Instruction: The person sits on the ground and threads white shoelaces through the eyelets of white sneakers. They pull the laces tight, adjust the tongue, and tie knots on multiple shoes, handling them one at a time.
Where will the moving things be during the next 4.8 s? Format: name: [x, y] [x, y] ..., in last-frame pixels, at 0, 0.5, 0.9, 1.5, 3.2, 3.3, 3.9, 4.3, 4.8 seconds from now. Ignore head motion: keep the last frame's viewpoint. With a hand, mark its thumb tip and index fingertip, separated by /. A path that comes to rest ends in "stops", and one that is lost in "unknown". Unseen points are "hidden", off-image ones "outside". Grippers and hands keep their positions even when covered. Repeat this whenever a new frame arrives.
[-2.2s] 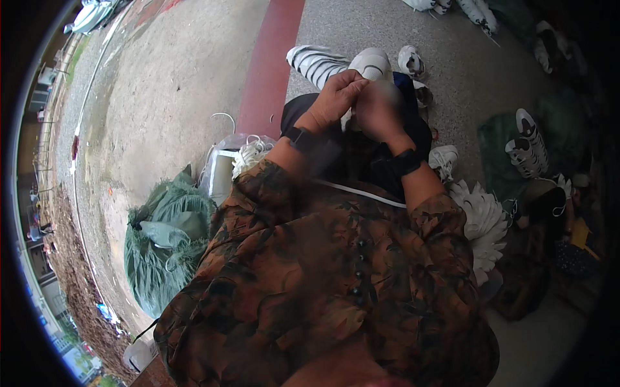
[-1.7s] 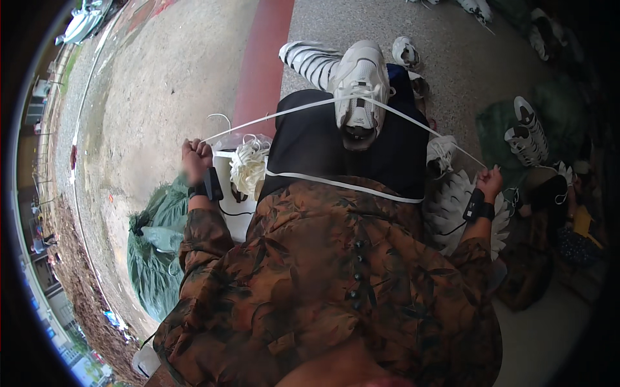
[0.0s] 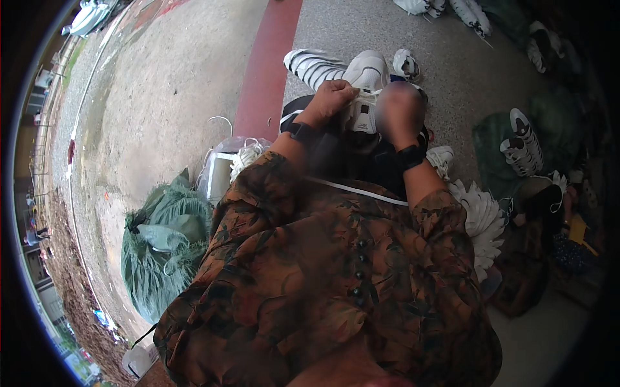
left hand: [357, 90]/[355, 98] [355, 93]/[349, 94] [354, 95]/[347, 93] [298, 95]/[300, 93] [241, 156]/[238, 164] [250, 151]/[247, 159] [351, 101]/[346, 102] [351, 102]/[344, 103] [348, 96]/[344, 99]
right hand: [386, 93]/[384, 93] [380, 93]/[379, 102] [379, 93]/[380, 106] [424, 119]/[424, 115] [471, 207]/[471, 209] [465, 198]/[466, 200] [383, 102]/[386, 107] [384, 102]/[386, 105] [370, 109]/[379, 106]

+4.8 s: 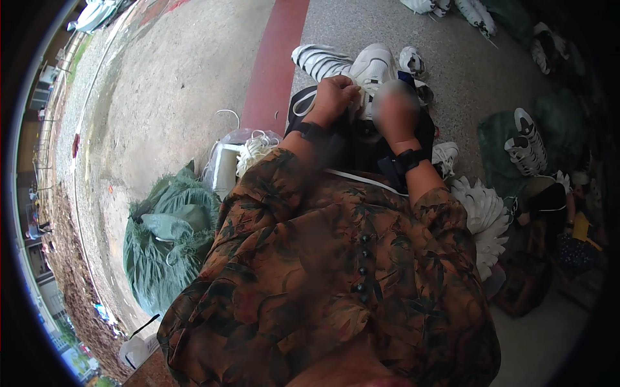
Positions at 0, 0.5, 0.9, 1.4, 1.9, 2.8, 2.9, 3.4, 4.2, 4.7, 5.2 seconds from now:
white sneaker: [370, 87] [381, 85] [384, 75] [378, 70] [379, 78] [384, 89] [384, 82] [377, 84] [379, 83] [384, 74] [379, 87]
white shoelace: [368, 85] [384, 87] [392, 85] [383, 77] [388, 96] [389, 86] [387, 84] [380, 82] [382, 83] [388, 83] [381, 82]
left hand: [358, 89]/[355, 92] [368, 91]/[365, 90] [384, 100]/[380, 94] [373, 95]/[369, 91] [382, 109]/[388, 99] [375, 100]/[372, 99] [375, 101]/[374, 98] [369, 100]/[367, 99] [371, 95]/[371, 93] [382, 97]/[382, 96] [368, 97]/[368, 94]
right hand: [380, 102]/[389, 100] [398, 98]/[400, 98] [401, 92]/[403, 90] [378, 89]/[379, 88] [401, 114]/[401, 117] [425, 121]/[428, 107] [400, 100]/[406, 90] [392, 99]/[394, 95] [392, 97]/[393, 94] [394, 99]/[392, 93] [386, 95]/[385, 92]

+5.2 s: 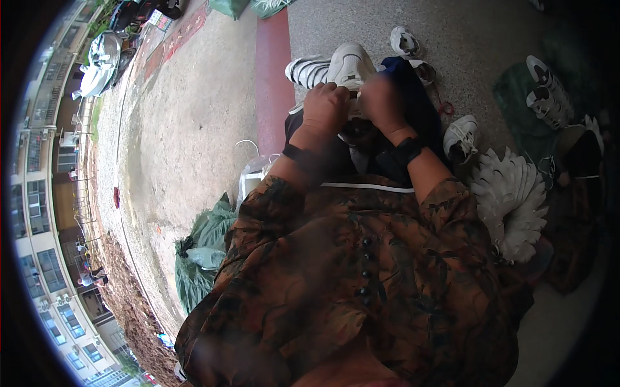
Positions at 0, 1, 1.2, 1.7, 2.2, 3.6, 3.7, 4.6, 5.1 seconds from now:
white sneaker: [354, 87] [354, 79] [355, 74] [358, 72] [360, 73] [351, 93] [354, 92] [348, 87] [348, 87]
white shoelace: [354, 81] [355, 82] [360, 82] [368, 83] [371, 84] [345, 89] stops
left hand: [346, 101]/[345, 98] [352, 98]/[351, 95] [360, 100]/[357, 96] [362, 103]/[360, 97] [358, 109]/[360, 101] [322, 89]/[325, 94] [329, 93]/[332, 98] [353, 117]/[351, 119] [353, 119]/[352, 119]
right hand: [363, 93]/[362, 90] [366, 89]/[364, 84] [369, 87]/[366, 83] [374, 82]/[371, 82] [373, 83]/[371, 83] [371, 94]/[370, 94] stops

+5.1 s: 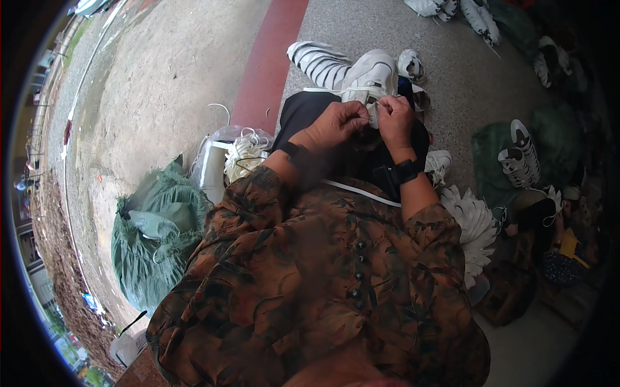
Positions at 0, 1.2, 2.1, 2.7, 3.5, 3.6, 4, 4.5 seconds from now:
white sneaker: [369, 91] [366, 82] [361, 86] [364, 79] [360, 99] [361, 98] [362, 101] [366, 97]
left hand: [366, 124]/[365, 123] [363, 108]/[358, 98] [359, 96]/[356, 96] [360, 104]/[356, 100] [361, 90]/[360, 92] [366, 89]/[366, 92] [201, 88]/[199, 97] [349, 99]/[349, 79]
right hand: [382, 106]/[381, 103] [372, 103]/[374, 102] [370, 104]/[374, 103] [373, 104]/[371, 96] [392, 95]/[383, 98] [393, 93]/[384, 100] [482, 153]/[475, 159] [388, 104]/[390, 97]

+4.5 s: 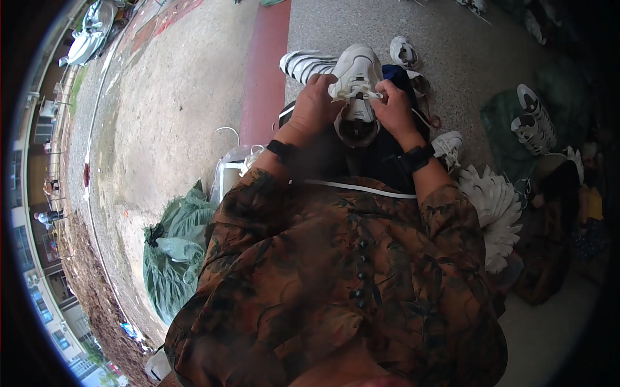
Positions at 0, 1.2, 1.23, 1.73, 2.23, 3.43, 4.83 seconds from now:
left hand: [337, 100]/[332, 81] [333, 84]/[337, 83] [334, 84]/[337, 83] [326, 101]/[316, 104] [342, 109]/[330, 95] [328, 106]/[327, 105] [306, 133]/[302, 138]
right hand: [377, 96]/[377, 89] [376, 92]/[377, 97] [376, 93]/[377, 97] [403, 106]/[404, 110] [391, 113]/[395, 101] [392, 106]/[388, 104] [433, 151]/[434, 157]

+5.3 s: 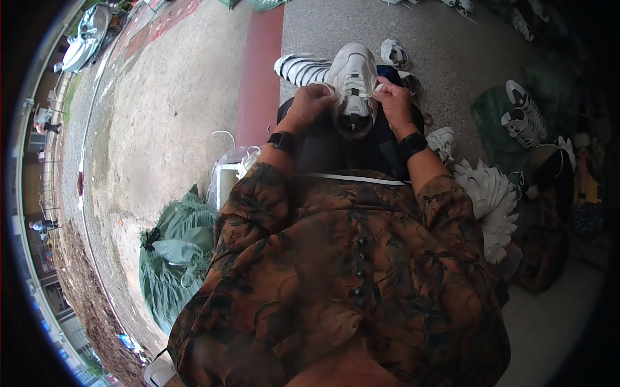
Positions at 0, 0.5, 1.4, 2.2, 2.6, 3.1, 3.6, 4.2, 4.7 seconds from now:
white sneaker: [354, 91] [354, 91] [354, 84] [355, 84] [353, 78] [361, 75] [356, 77] [355, 76] [351, 90]
white shoelace: [355, 88] [354, 86] [349, 82] [363, 92] [366, 90] [371, 86] [367, 85] [364, 83] [353, 96]
left hand: [333, 97]/[330, 100] [335, 93]/[334, 97] [348, 97]/[343, 94] [354, 103]/[351, 102] [363, 101]/[360, 101] [360, 90]/[359, 88] [357, 100]/[354, 98] [362, 98]/[359, 98] [257, 125]/[256, 127]
right hand: [373, 91]/[378, 95] [371, 91]/[375, 93] [369, 98]/[372, 98] [390, 108]/[392, 110] [379, 102]/[376, 102] [370, 113]/[371, 112] [373, 111]/[375, 113] [372, 114]/[371, 114] [426, 118]/[427, 120]

